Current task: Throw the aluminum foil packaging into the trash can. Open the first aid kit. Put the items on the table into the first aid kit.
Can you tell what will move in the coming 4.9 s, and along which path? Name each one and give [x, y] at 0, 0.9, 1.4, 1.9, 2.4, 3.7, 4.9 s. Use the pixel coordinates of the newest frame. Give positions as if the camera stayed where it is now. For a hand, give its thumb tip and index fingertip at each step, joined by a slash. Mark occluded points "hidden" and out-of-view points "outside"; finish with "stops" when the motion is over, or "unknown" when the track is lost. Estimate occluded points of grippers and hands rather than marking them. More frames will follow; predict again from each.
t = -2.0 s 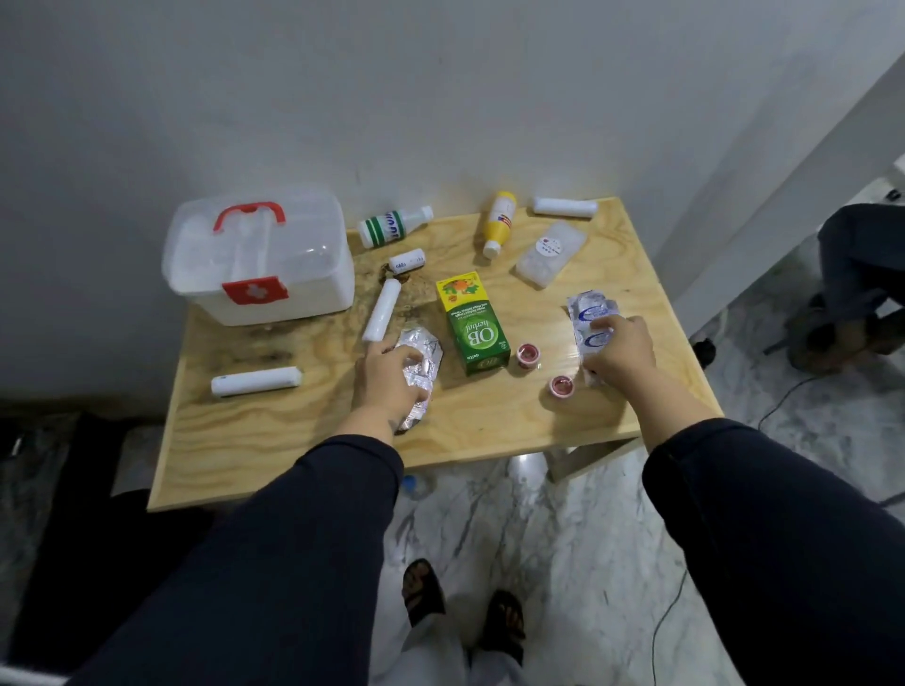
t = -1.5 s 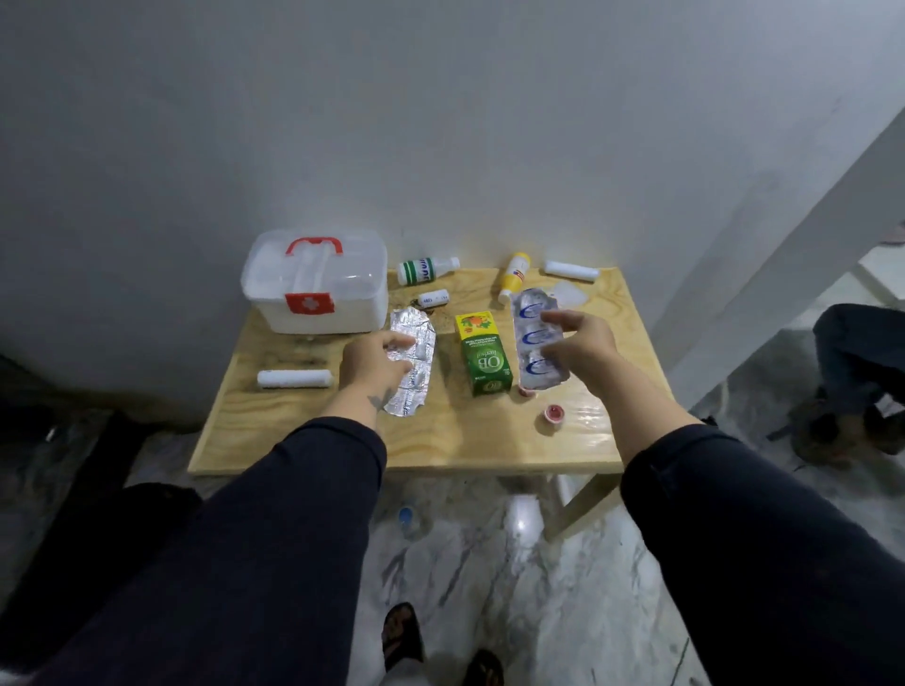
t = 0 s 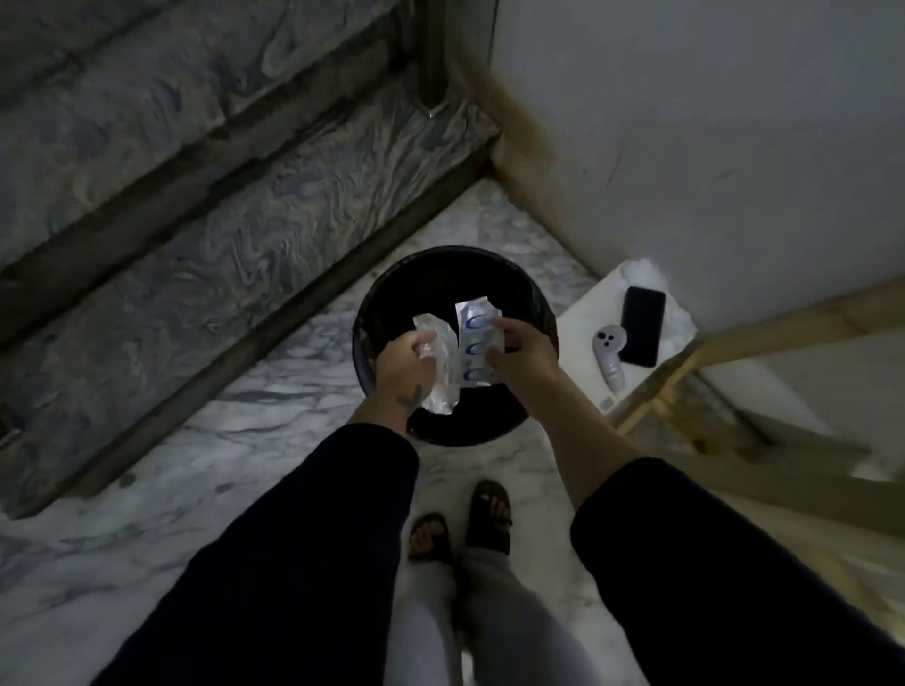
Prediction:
foil pack with blue print: [478, 341] [475, 432] hidden hidden hidden hidden hidden
left hand: [427, 358]/[432, 340] [621, 247]/[571, 235] outside outside outside unknown
right hand: [487, 351]/[490, 328] [749, 341]/[730, 292] unknown

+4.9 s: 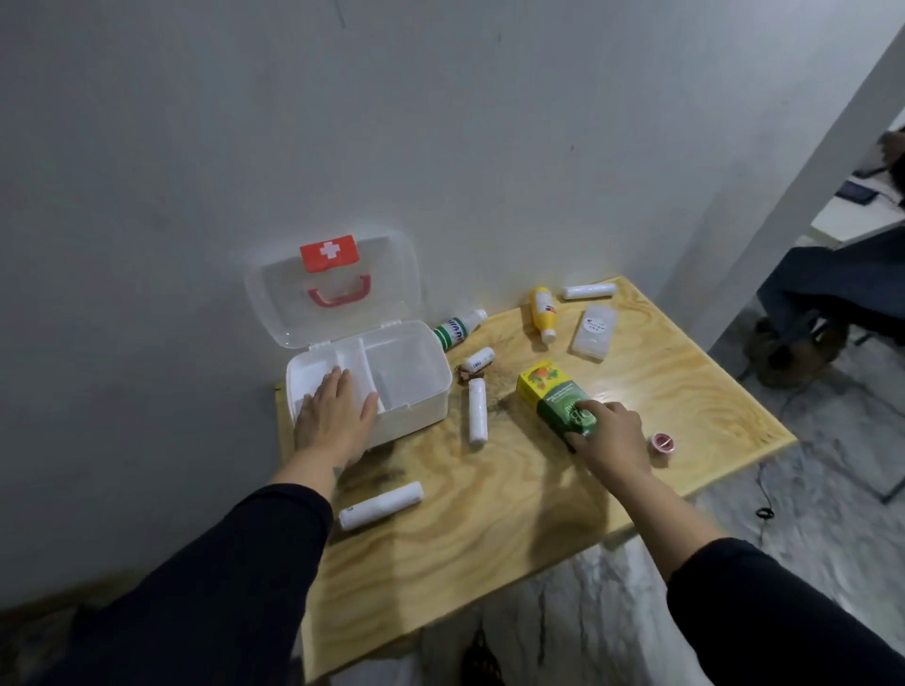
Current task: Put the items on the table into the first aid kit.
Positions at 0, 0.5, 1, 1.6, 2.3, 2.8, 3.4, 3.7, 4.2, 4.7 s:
green and yellow medicine box: [557, 402] [444, 341] [386, 367] [389, 385] stops
clear flat plastic bottle: [594, 331] [594, 331] [594, 331] [594, 331] [594, 331] [596, 323] [597, 288] [501, 300] [396, 362] [383, 369]
left hand: [369, 390]/[343, 365] [370, 394]/[342, 371] [370, 391]/[341, 366] [368, 366]/[353, 351] [540, 345]/[539, 344] [539, 354]/[536, 354] [535, 316]/[527, 320] [442, 333]/[437, 322] [368, 399]/[336, 373] [362, 397]/[334, 372]
right hand: [570, 436]/[579, 405] [468, 358]/[466, 322] [403, 369]/[389, 347] [410, 338]/[399, 327] [610, 359]/[616, 355] [577, 339]/[608, 333] [619, 311]/[617, 282] [533, 316]/[519, 283] [424, 366]/[402, 335] [402, 370]/[374, 359]

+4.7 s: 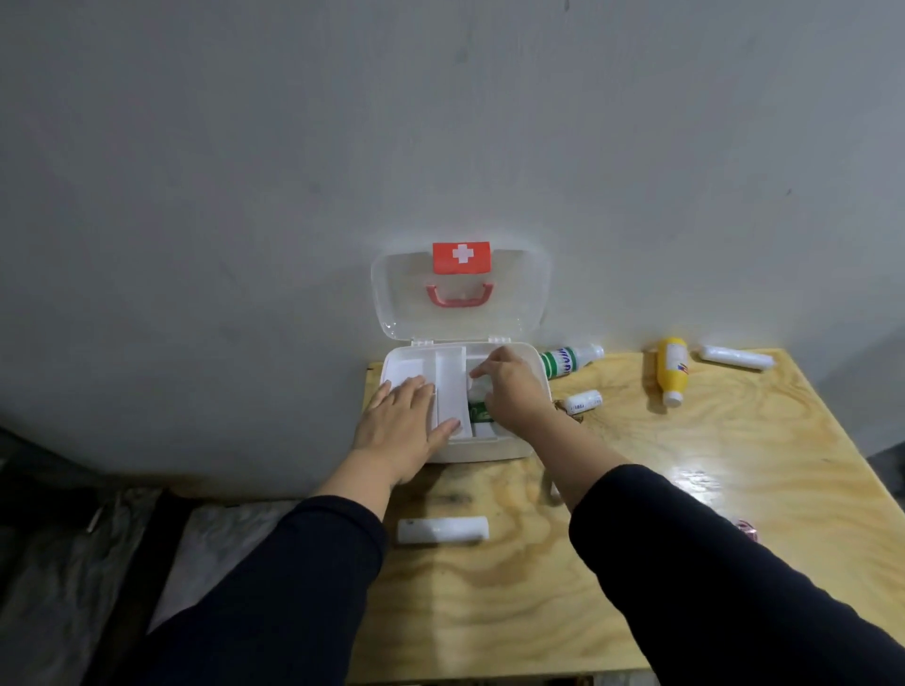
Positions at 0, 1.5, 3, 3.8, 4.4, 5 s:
white bottle with green label: [568, 359] [558, 353] [509, 376] [518, 360] stops
yellow bottle with white cap: [673, 369] [673, 369] [673, 369] [673, 369] [666, 377] [656, 335]
left hand: [453, 413]/[430, 375] [463, 415]/[433, 364] [466, 412]/[435, 364] [637, 391]/[625, 353] [653, 400]/[620, 373] [634, 370]/[606, 334]
right hand: [499, 392]/[473, 371] [561, 341]/[593, 337] [513, 378]/[499, 347] [717, 379]/[692, 350] [670, 378]/[642, 378] [662, 320]/[644, 307]

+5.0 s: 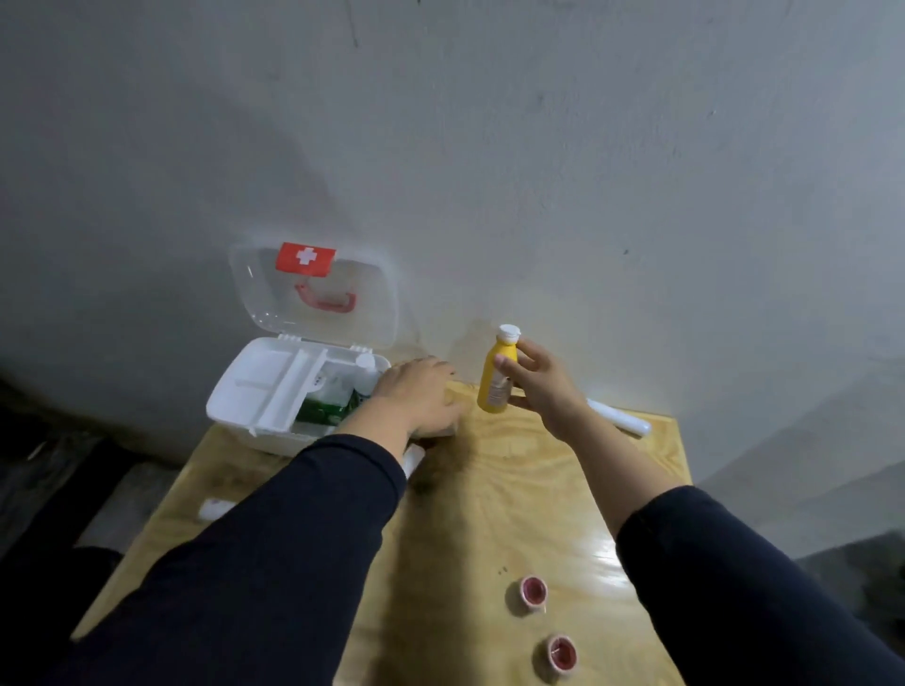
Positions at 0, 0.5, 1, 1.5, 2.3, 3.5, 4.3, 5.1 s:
yellow bottle with white cap: [498, 371] [355, 365] [352, 404] stops
long white gauze roll: [412, 460] [412, 460] [412, 460] [412, 460] [401, 481] [231, 498] [306, 361] hidden
long white gauze roll: [216, 509] [216, 509] [216, 509] [216, 509] [216, 509] [204, 516] [283, 368] [316, 404]
left hand: [459, 400]/[455, 361] [328, 429]/[305, 340] [308, 442]/[289, 366] [313, 414]/[298, 356] [333, 426]/[313, 361] [131, 552]/[149, 530] [219, 427]/[218, 370] [268, 416]/[271, 371]
right hand: [496, 356]/[494, 341] [340, 350]/[353, 335] [355, 394]/[353, 377] [345, 375]/[364, 363] [397, 458]/[418, 443] [217, 517]/[215, 504] [273, 353]/[304, 322] [316, 377]/[319, 358]

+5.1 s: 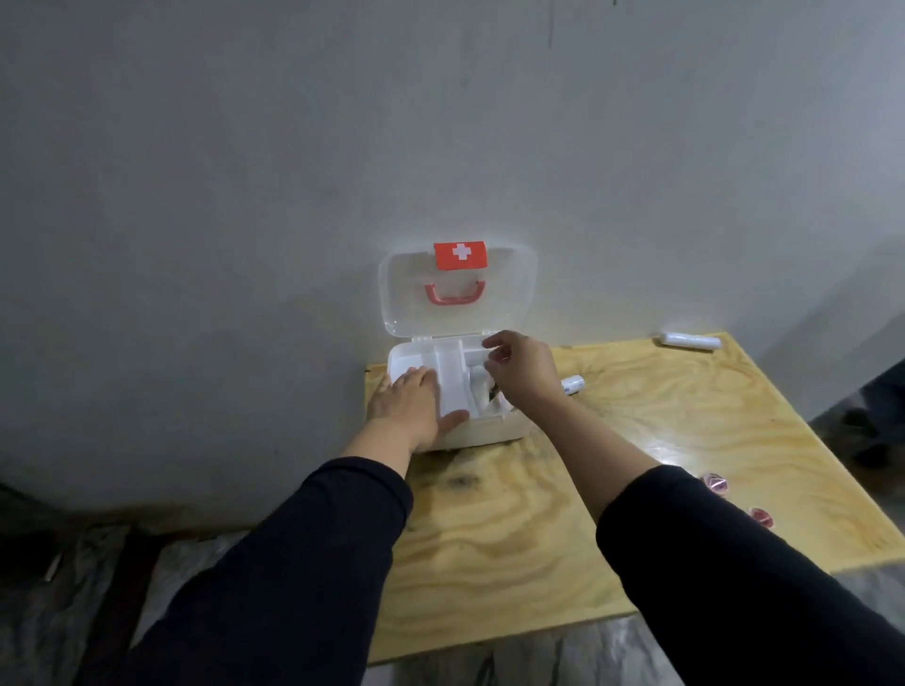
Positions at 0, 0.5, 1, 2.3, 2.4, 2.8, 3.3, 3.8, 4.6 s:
short white gauze roll: [571, 385] [571, 385] [573, 384] [692, 319] [692, 310] [664, 300] [502, 331] [447, 348] hidden
long white gauze roll: [690, 341] [690, 341] [690, 341] [684, 331] [683, 323] [650, 318] [491, 354] [455, 386] [466, 386]
left hand: [467, 407]/[434, 371] [567, 363]/[563, 349] [585, 369]/[569, 370] [640, 356]/[629, 351] [642, 348]/[631, 346] [607, 330]/[591, 317] [467, 395]/[429, 348] [447, 417]/[397, 348] [477, 367]/[475, 366]
right hand: [498, 361]/[486, 345] [612, 375]/[592, 364] [583, 382]/[560, 376] [676, 326]/[690, 332] [679, 320]/[680, 325] [645, 311]/[643, 318] [479, 347]/[497, 351] [437, 367]/[456, 363] [510, 364]/[503, 358]

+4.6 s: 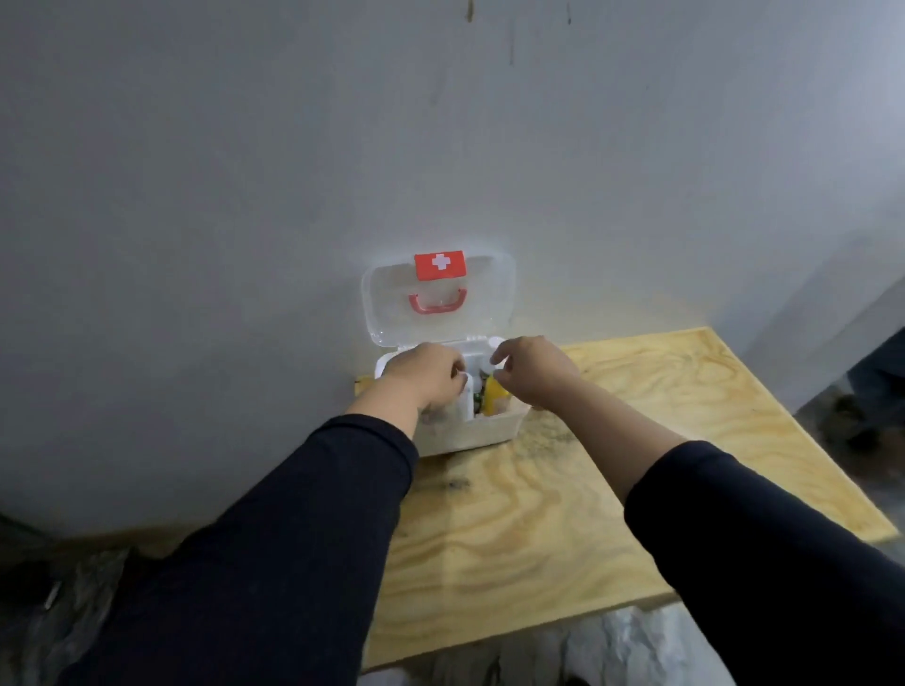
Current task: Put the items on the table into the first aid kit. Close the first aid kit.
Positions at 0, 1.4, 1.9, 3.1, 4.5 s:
small red ointment cup: hidden [697, 474] [622, 365] [394, 372] [396, 370]
small red ointment cup: hidden [696, 486] [613, 376] [410, 369] [415, 380]
left hand: [464, 372]/[463, 372] [655, 468]/[647, 464] [573, 391]/[571, 381] [439, 422]/[395, 366] [397, 320]/[344, 294]
right hand: [497, 368]/[490, 362] [708, 469]/[690, 462] [613, 370]/[611, 361] [406, 378]/[398, 365] [480, 307]/[507, 278]

